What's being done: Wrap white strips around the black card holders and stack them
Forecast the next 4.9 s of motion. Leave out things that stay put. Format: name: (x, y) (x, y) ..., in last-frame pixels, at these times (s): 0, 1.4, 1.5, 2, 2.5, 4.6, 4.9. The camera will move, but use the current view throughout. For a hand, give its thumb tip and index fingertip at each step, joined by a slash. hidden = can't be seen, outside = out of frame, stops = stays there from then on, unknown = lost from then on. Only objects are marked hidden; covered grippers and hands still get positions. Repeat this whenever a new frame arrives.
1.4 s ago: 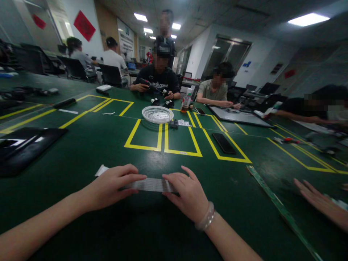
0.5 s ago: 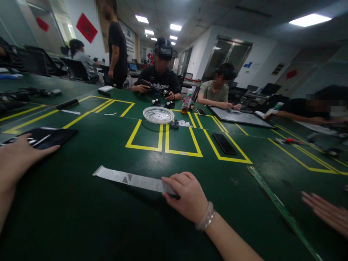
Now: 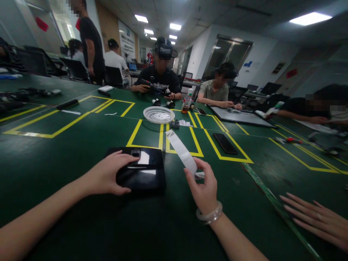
white flat ribbon strip: (182, 152) (132, 192) (133, 192) (133, 191) (134, 189) (68, 152) (123, 176)
glossy black holder plate with metal bracket: (135, 170) (151, 180) (151, 180) (151, 180) (151, 181) (36, 147) (36, 147)
left hand: (127, 187)/(137, 159) (147, 196)/(155, 182) (149, 208)/(156, 177) (147, 196)/(157, 173) (147, 214)/(158, 173) (87, 148)/(84, 145) (131, 179)/(140, 169)
right hand: (186, 169)/(190, 161) (161, 206)/(162, 197) (161, 205)/(162, 197) (162, 201)/(162, 192) (161, 202)/(160, 197) (163, 204)/(165, 194) (163, 201)/(164, 191)

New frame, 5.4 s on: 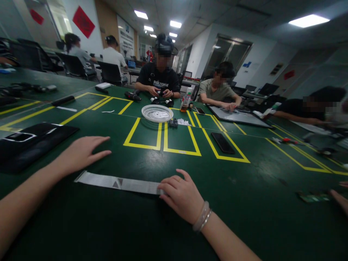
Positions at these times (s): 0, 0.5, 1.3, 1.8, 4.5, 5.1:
white flat ribbon strip: (128, 185) (143, 168) (169, 150) (132, 184) (42, 149) (131, 182)
glossy black holder plate with metal bracket: (32, 144) (40, 141) (145, 178) (144, 176) (28, 144) (25, 144)
left hand: (106, 153)/(105, 140) (67, 143)/(48, 134) (143, 203)/(151, 174) (133, 186)/(147, 184) (69, 140)/(59, 134) (131, 186)/(143, 172)
right hand: (162, 196)/(158, 189) (166, 184)/(164, 177) (181, 170)/(183, 159) (163, 191)/(157, 187) (162, 194)/(156, 185) (162, 195)/(155, 181)

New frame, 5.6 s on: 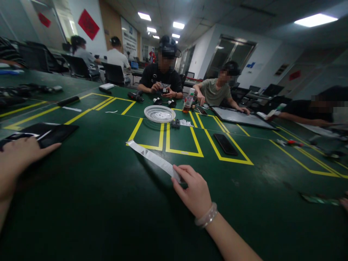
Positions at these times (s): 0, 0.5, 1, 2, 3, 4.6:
white flat ribbon strip: (157, 160) (169, 144) (177, 134) (130, 185) (130, 186) (68, 150)
glossy black holder plate with metal bracket: (33, 141) (72, 142) (150, 178) (148, 177) (149, 178) (47, 140)
left hand: (63, 141)/(38, 143) (89, 144)/(78, 133) (140, 201)/(152, 173) (140, 193)/(150, 188) (144, 202)/(155, 170) (88, 144)/(83, 135)
right hand: (174, 178)/(172, 167) (187, 162)/(188, 157) (194, 160)/(194, 154) (173, 188)/(161, 185) (163, 192)/(157, 178) (165, 192)/(159, 179)

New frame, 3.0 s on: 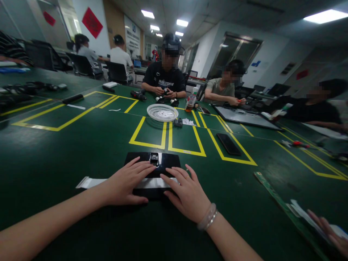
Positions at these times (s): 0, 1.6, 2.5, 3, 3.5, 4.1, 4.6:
white flat ribbon strip: (133, 183) (73, 147) (169, 148) (191, 148) (194, 146) (138, 181) (139, 180)
glossy black holder plate with metal bracket: (152, 175) (53, 137) (80, 138) (94, 138) (153, 176) stops
left hand: (147, 199)/(157, 169) (92, 142)/(87, 132) unknown
right hand: (166, 190)/(160, 176) (168, 191)/(161, 178) (185, 165)/(183, 159) (195, 160)/(193, 157) (193, 161)/(195, 151) (175, 188)/(162, 185) (169, 191)/(163, 184)

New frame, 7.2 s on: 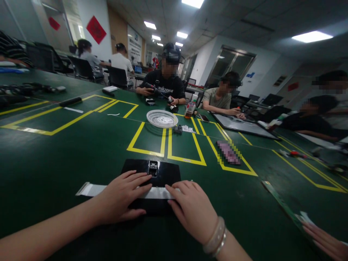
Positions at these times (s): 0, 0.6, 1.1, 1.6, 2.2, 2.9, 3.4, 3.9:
white flat ribbon strip: (136, 192) (133, 190) (41, 151) (45, 156) (142, 192) (203, 162) (204, 162) (186, 146)
glossy black holder plate with metal bracket: (149, 186) (144, 184) (38, 145) (38, 145) (38, 145) (101, 157) (141, 165) (150, 189)
left hand: (142, 211)/(153, 188) (143, 208)/(153, 179) (73, 144)/(59, 136) (69, 145)/(54, 142) (133, 195)/(146, 179) unknown
right hand: (172, 199)/(165, 189) (169, 204)/(165, 186) (184, 197)/(178, 188) (183, 200)/(177, 191) (171, 211)/(171, 205) (202, 176)/(203, 164) (208, 169)/(204, 164) (191, 184)/(183, 171)

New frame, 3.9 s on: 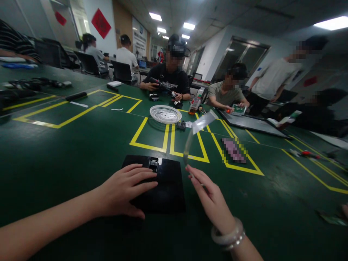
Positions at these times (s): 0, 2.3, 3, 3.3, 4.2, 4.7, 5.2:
white flat ribbon strip: (189, 141) hidden (125, 163) (141, 188) (208, 162) (207, 161) (201, 154)
glossy black holder plate with metal bracket: (151, 183) hidden (42, 137) (42, 137) (114, 164) (151, 178) (153, 181)
right hand: (193, 180)/(185, 167) (187, 187)/(189, 194) (177, 198)/(176, 195) (173, 203)/(171, 197) (208, 167)/(204, 166) (206, 169)/(204, 167) (202, 171)/(202, 159)

